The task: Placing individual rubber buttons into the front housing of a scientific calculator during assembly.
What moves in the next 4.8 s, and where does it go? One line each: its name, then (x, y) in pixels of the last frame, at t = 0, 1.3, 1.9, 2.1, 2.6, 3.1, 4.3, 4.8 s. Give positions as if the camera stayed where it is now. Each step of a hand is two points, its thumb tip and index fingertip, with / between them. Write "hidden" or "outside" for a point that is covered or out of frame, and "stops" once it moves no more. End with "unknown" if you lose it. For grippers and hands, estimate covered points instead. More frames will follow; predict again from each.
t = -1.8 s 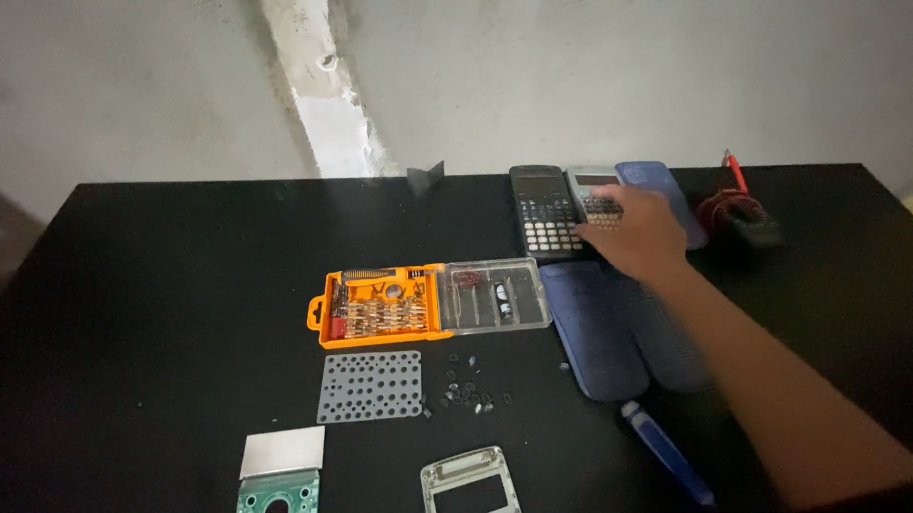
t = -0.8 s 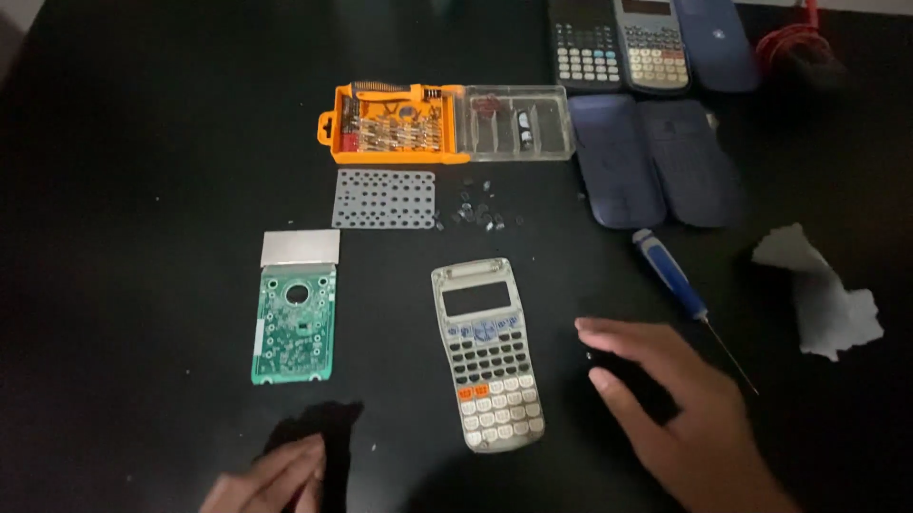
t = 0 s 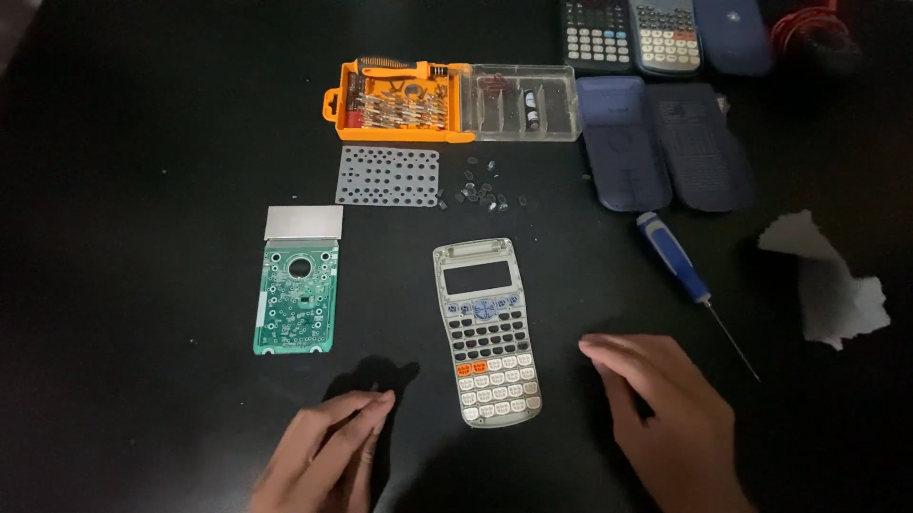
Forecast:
small black calculator button: hidden (564, 370) (557, 356) (557, 358) (562, 353) (564, 354) (520, 343) (512, 339)
left hand: (379, 420)/(397, 399) (412, 416)/(420, 396) (416, 406)/(427, 382) (420, 407)/(428, 382) (422, 406)/(429, 382) (419, 404)/(434, 383) (418, 404)/(429, 378) (416, 403)/(427, 379)
right hand: (598, 367)/(578, 340) (564, 379)/(571, 359) (559, 364)/(564, 346) (557, 366)/(563, 350) (562, 356)/(564, 350) (570, 357)/(579, 347) (523, 357)/(523, 333) (512, 351)/(518, 333)

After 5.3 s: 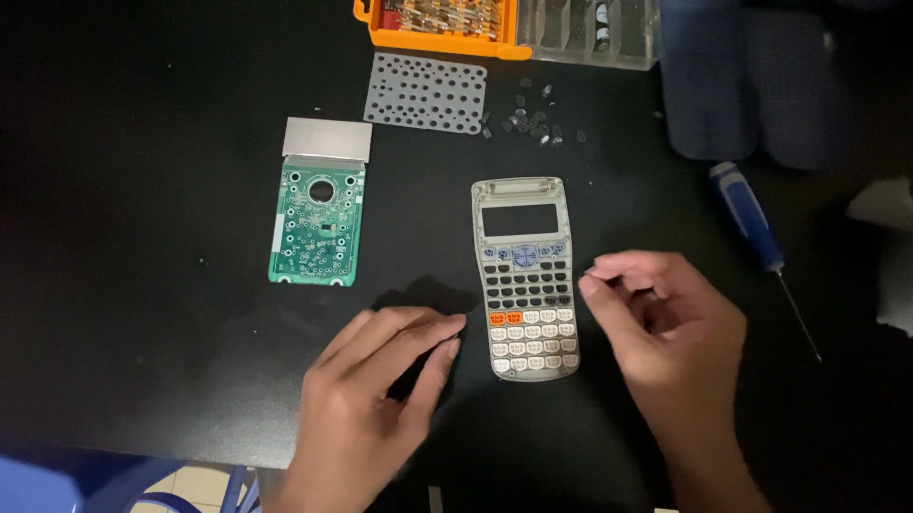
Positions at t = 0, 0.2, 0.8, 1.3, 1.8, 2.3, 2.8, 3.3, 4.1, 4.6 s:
small black calculator button: (461, 333) (510, 320) (545, 296) hidden hidden hidden hidden hidden hidden hidden
small black calculator button: (581, 137) (581, 137) (581, 137) (581, 137) (581, 137) (581, 137) (581, 137) (581, 139) (605, 301) (561, 278)
left hand: (453, 347)/(464, 325) (502, 331)/(511, 308) (534, 303)/(548, 288) (541, 313)/(539, 289) (577, 360)/(540, 260) (546, 348)/(488, 228) (471, 292)/(472, 247) (510, 308)/(492, 240) (575, 385)/(494, 217) (570, 389)/(488, 215)
right hand: (590, 282)/(593, 271) (599, 277)/(604, 267) (595, 277)/(602, 270) (591, 279)/(598, 273) (573, 292)/(586, 275) (591, 276)/(590, 266) (634, 185)/(627, 164) (581, 147)/(585, 127) (604, 314)/(632, 279) (572, 286)/(565, 265)

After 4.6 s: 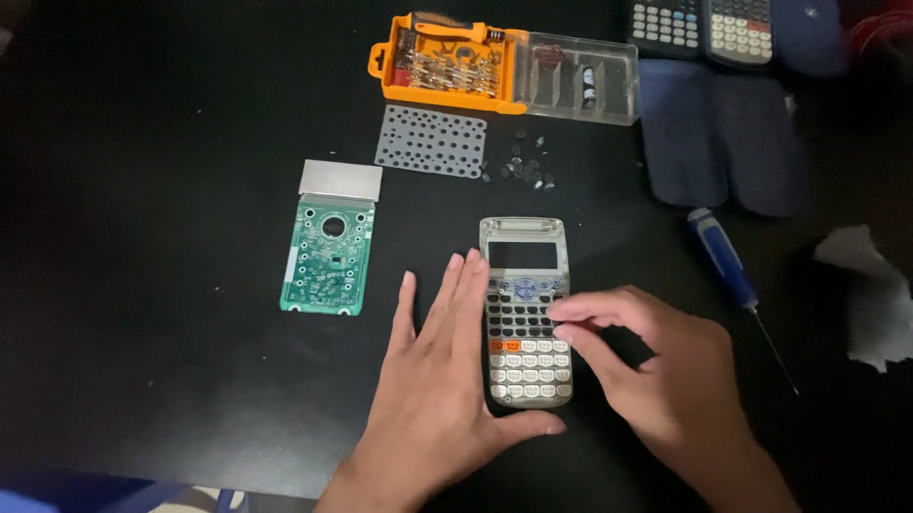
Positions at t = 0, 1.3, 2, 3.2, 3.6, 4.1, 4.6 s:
small black calculator button: (638, 164) hidden (639, 164) (590, 334) (615, 349) (633, 360) (627, 358)
left hand: (561, 431)/(484, 265) (568, 438)/(486, 272) (535, 371)/(486, 273) (567, 428)/(496, 271) stops
right hand: (562, 331)/(555, 312) (540, 331)/(534, 317) (637, 183)/(636, 145) (594, 340)/(599, 316) (613, 358)/(625, 325) (631, 372)/(642, 337) (618, 373)/(639, 336)

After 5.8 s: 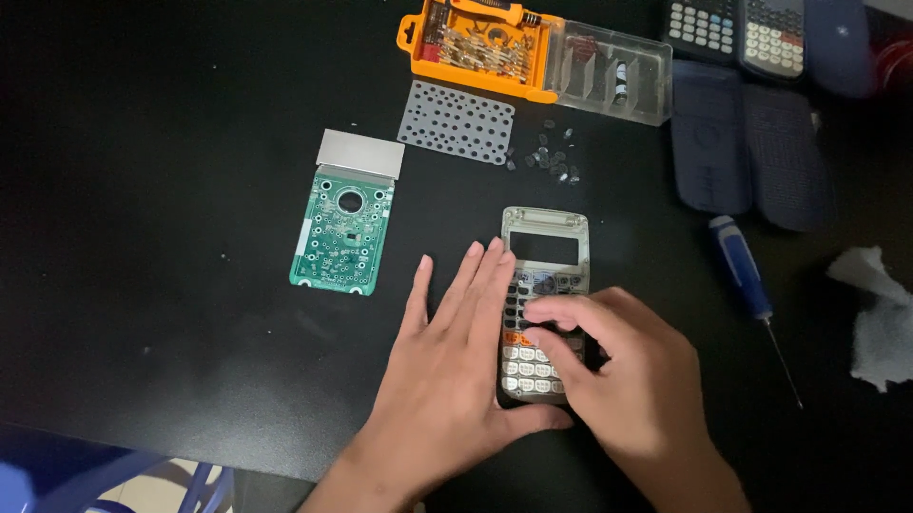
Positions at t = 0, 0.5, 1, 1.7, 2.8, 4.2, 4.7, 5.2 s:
small black calculator button: hidden hidden (584, 180) (599, 173) (612, 204) (594, 192) (623, 182) (624, 163)
small black calculator button: hidden hidden hidden hidden hidden (563, 176) (563, 296) (544, 318)
left hand: (573, 417)/(513, 260) (575, 420)/(510, 257) (576, 416)/(509, 257) (564, 395)/(505, 241) (585, 129)/(582, 126) (558, 185)/(569, 162) (561, 302)/(561, 291) (540, 337)/(547, 314)
right hand: (536, 332)/(532, 306) (542, 318)/(534, 300) (586, 197)/(593, 164) (600, 185)/(610, 164) (614, 212)/(610, 204) (585, 211)/(592, 186) (621, 194)/(623, 169) (628, 181)/(623, 150)

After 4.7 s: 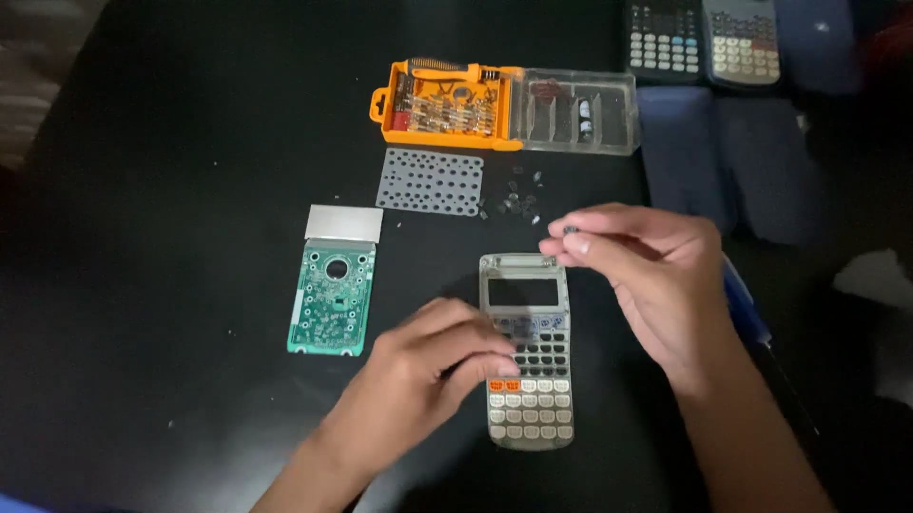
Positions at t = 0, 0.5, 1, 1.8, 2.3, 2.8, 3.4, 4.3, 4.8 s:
small black calculator button: (571, 232) (572, 212) (558, 269) (568, 322) (568, 313) (556, 365) (551, 367) hidden hidden
small black calculator button: (514, 358) (506, 375) hidden hidden hidden hidden hidden hidden hidden
left hand: (510, 365)/(514, 351) (502, 396)/(509, 371) (490, 385)/(497, 346) (489, 383)/(499, 340) (487, 372)/(499, 337) (488, 375)/(498, 336) (486, 369)/(497, 334) (493, 366)/(505, 337) (488, 230)/(492, 197)
right hand: (570, 245)/(568, 220) (578, 230)/(571, 199) (566, 280)/(553, 249) (566, 332)/(554, 327) (570, 327)/(556, 317) (561, 379)/(549, 371) (557, 380)/(547, 372) (555, 371)/(573, 361) (561, 251)/(562, 236)

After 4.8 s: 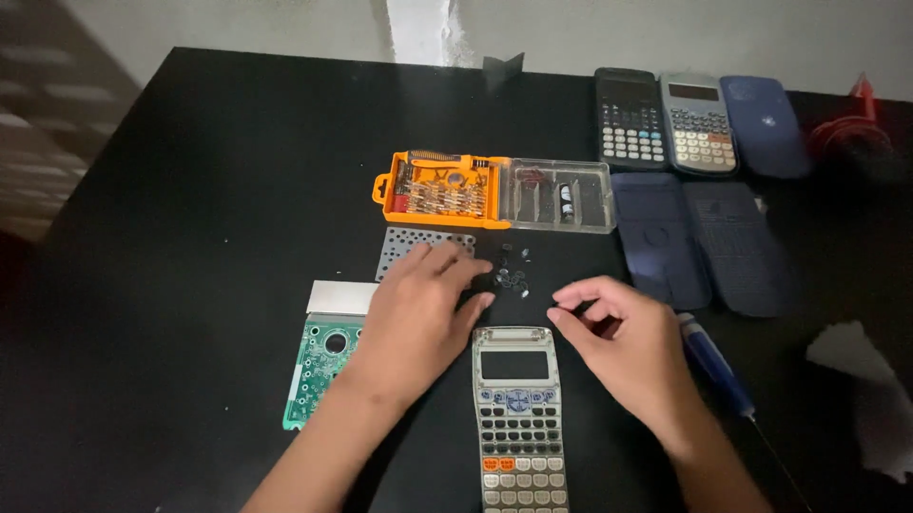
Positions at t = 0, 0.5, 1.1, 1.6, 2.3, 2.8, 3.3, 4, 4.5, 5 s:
small black calculator button: hidden hidden (534, 288) (564, 279) (586, 401) (637, 450) (629, 471) (599, 441) (598, 444) hidden
small black calculator button: hidden hidden hidden hidden (452, 427) (443, 439) (406, 448) (442, 436) (442, 440) (436, 443)
left hand: (485, 300)/(488, 269) (507, 294)/(517, 275) (508, 294)/(509, 286) (511, 290)/(502, 285) (464, 440)/(447, 422) (442, 446)/(437, 437) (390, 444)/(420, 446) (448, 446)/(441, 429) (454, 454)/(437, 436) (426, 428)/(429, 401)
right hand: (553, 318)/(554, 304) (534, 298)/(526, 279) (547, 295)/(538, 281) (572, 290)/(570, 279) (587, 415)/(588, 408) (649, 457)/(624, 458) (643, 468)/(606, 472) (598, 454)/(601, 438) (594, 462)/(599, 442) (610, 456)/(616, 443)

